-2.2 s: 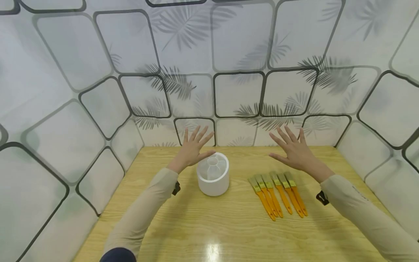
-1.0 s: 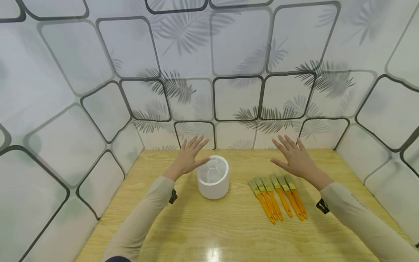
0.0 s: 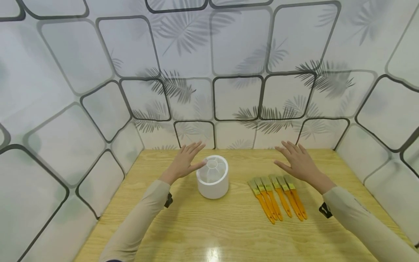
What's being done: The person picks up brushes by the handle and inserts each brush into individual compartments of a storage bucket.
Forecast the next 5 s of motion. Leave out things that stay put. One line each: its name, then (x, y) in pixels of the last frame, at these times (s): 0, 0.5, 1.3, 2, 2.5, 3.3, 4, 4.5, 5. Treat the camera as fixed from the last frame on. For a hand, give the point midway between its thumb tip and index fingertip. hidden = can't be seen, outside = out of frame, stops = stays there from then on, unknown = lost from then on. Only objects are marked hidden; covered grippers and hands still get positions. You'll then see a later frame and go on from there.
left hand: (205, 153) (204, 154) (202, 159) (202, 163) (201, 165) (201, 171) (201, 173) stops
right hand: (275, 155) (278, 158) (280, 161) (281, 164) (282, 165) (282, 168) (281, 170) (281, 172) (282, 175)

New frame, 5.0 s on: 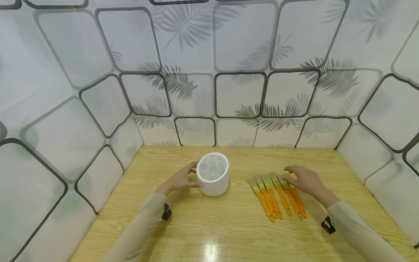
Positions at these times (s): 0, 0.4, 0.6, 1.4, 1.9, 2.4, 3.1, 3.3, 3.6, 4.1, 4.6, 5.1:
right hand: (283, 174) (285, 175) (286, 176) (291, 184) (292, 190) (294, 192) (296, 192) stops

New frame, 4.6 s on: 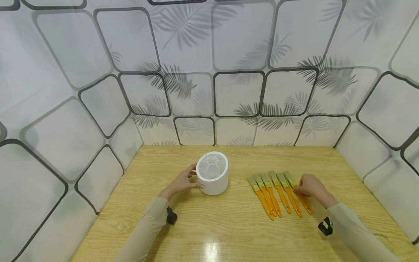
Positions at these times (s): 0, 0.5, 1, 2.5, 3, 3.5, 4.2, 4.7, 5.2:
orange-handled paintbrush: (299, 193) (299, 192) (300, 192) (298, 188) (295, 186) (293, 185) (292, 184) (291, 181) (288, 178)
right hand: (297, 192) (298, 191) (297, 191) (296, 186) (292, 183) (290, 182) (288, 180) (286, 177) (283, 174)

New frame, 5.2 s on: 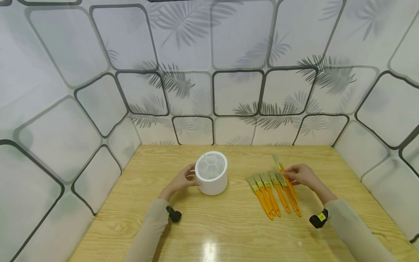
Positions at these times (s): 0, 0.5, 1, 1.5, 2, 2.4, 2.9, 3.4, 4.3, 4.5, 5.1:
orange-handled paintbrush: (287, 178) (284, 176) (282, 175) (281, 173) (280, 171) (278, 171) (275, 169) (273, 167) (270, 162) (269, 161) (262, 158)
right hand: (282, 173) (281, 171) (279, 169) (278, 167) (277, 167) (275, 166) (272, 165) (271, 163) (267, 158) (266, 156) (260, 154)

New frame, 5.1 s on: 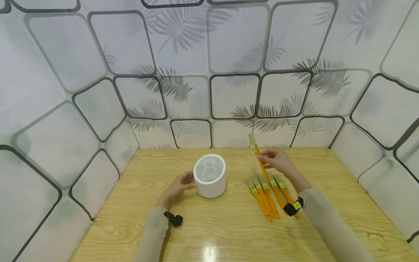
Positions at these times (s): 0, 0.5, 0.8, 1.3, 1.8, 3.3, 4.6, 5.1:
orange-handled paintbrush: (260, 159) (255, 157) (251, 155) (244, 155) (241, 154) (237, 152) (231, 151) (230, 150)
right hand: (257, 156) (253, 154) (250, 153) (243, 154) (239, 152) (236, 151) (230, 150) (229, 149)

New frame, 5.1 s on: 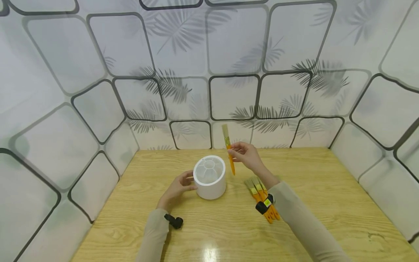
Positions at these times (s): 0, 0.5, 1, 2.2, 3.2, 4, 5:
orange-handled paintbrush: (229, 151) (228, 149) (226, 149) (221, 150) (219, 155) (218, 159) (219, 162)
right hand: (228, 150) (227, 149) (226, 150) (221, 152) (220, 157) (219, 160) (220, 162)

